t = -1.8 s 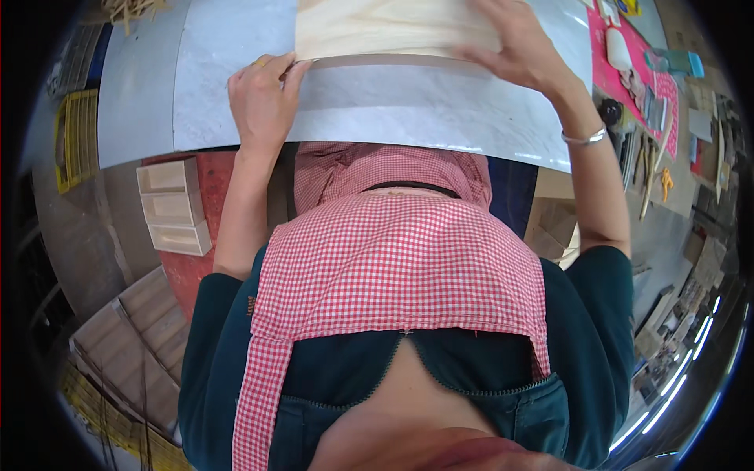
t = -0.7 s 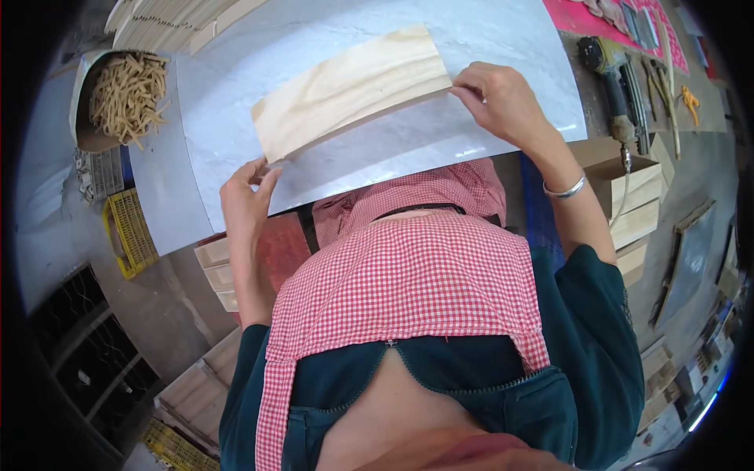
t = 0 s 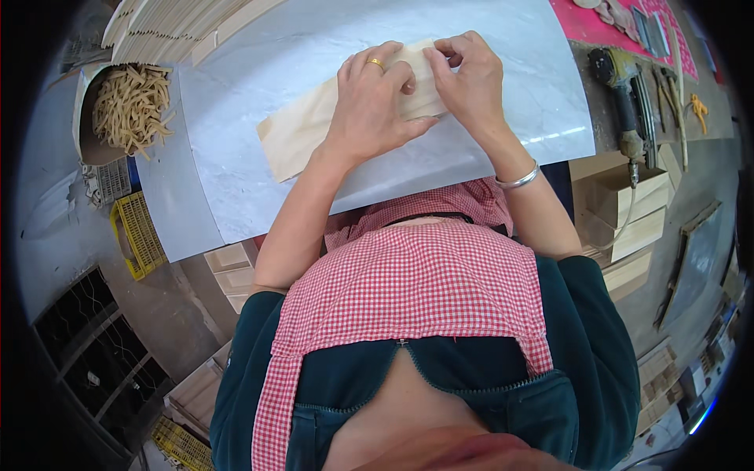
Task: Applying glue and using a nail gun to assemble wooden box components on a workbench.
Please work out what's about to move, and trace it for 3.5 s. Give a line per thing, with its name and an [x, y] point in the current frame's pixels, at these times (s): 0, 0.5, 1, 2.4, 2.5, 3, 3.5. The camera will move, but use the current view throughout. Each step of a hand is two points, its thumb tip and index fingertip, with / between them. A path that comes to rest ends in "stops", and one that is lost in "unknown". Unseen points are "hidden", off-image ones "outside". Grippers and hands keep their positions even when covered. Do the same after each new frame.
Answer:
left hand: [425, 120]/[407, 93] [423, 119]/[406, 97] [419, 117]/[397, 97] [261, 117]/[248, 111] [244, 149]/[245, 146] [260, 149]/[275, 156] [307, 132]/[260, 105]
right hand: [431, 55]/[435, 53] [432, 54]/[436, 51] [465, 89]/[462, 79] [461, 103]/[466, 106] [460, 102]/[464, 106] [459, 102]/[465, 107] [459, 90]/[461, 92]

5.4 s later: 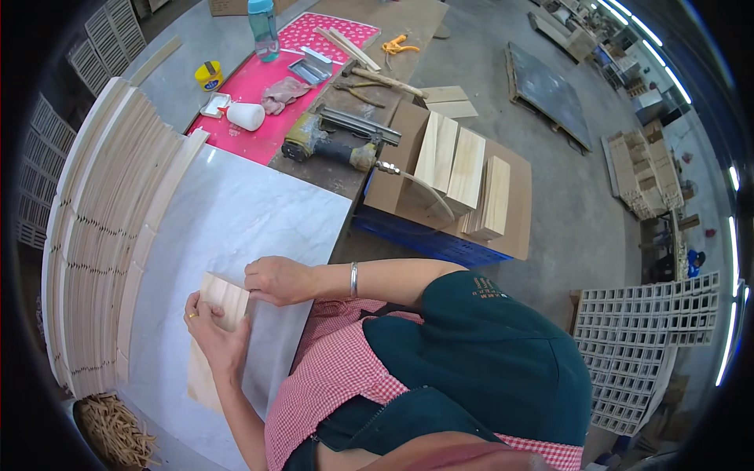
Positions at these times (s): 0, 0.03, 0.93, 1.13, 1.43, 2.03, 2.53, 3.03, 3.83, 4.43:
pneumatic nail gun: [330, 141] [330, 141] [320, 133] [321, 128] [317, 128] [269, 260] [252, 252] [242, 255] [212, 246] [205, 245]
left hand: [238, 316]/[217, 316] [238, 316]/[217, 316] [243, 317]/[219, 316] [241, 315]/[218, 314] [244, 306]/[218, 304] [252, 299]/[231, 295] [250, 300]/[225, 295] [246, 299]/[218, 292] [245, 294]/[223, 296] [245, 296]/[221, 298]
right hand: [252, 290]/[259, 286] [252, 290]/[259, 286] [324, 152]/[325, 126] [335, 145]/[336, 124] [323, 151]/[336, 142] [285, 276]/[284, 257] [266, 270]/[277, 254] [254, 270]/[268, 256] [224, 258]/[242, 243] [214, 256]/[233, 240]

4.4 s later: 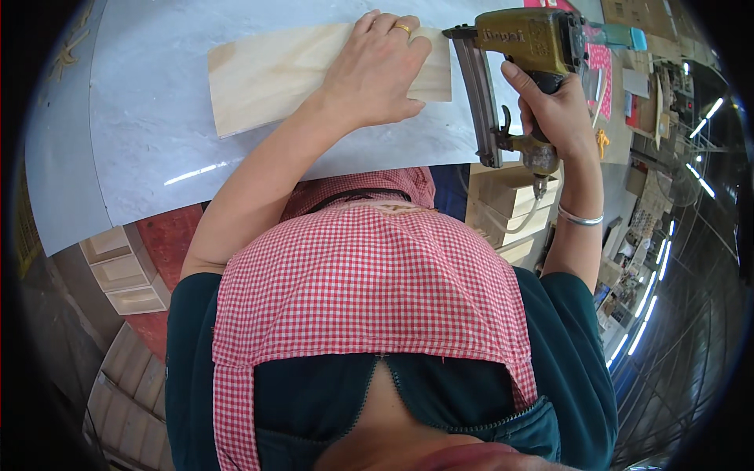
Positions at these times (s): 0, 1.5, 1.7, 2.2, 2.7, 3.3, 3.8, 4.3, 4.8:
light wooden box with flat panel: [326, 73] [421, 60] [417, 58] [403, 58] [395, 47] [384, 44] [362, 42] [368, 60] [365, 60]
pneumatic nail gun: [524, 64] [531, 125] [528, 118] [517, 117] [447, 130] [452, 119] [433, 83] [431, 25] [427, 19]
left hand: [406, 85]/[404, 58] [360, 93]/[350, 65] [351, 92]/[344, 63] [331, 104]/[331, 64] [340, 106]/[336, 52] [351, 101]/[323, 19] [357, 96]/[301, 21] [347, 102]/[308, 36] [348, 102]/[301, 31]
right hand: [504, 69]/[511, 84] [508, 140]/[512, 142] [506, 138]/[512, 136] [494, 144]/[506, 129] [421, 164]/[434, 139] [413, 152]/[429, 127] [403, 119]/[422, 99] [405, 60]/[432, 48] [400, 52]/[429, 47]

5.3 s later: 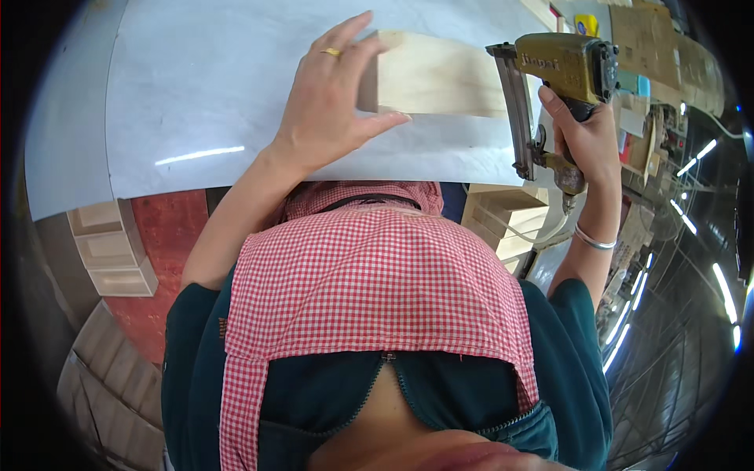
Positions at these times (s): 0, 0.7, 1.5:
light wooden box with flat panel: [434, 75] [448, 80] [385, 24]
pneumatic nail gun: [558, 85] [552, 84] [555, 148]
left hand: [402, 115]/[393, 50] [435, 101]/[448, 68] [357, 56]/[346, 22]
right hand: [539, 95]/[546, 107] [535, 94]/[540, 102] [546, 161]/[560, 152]

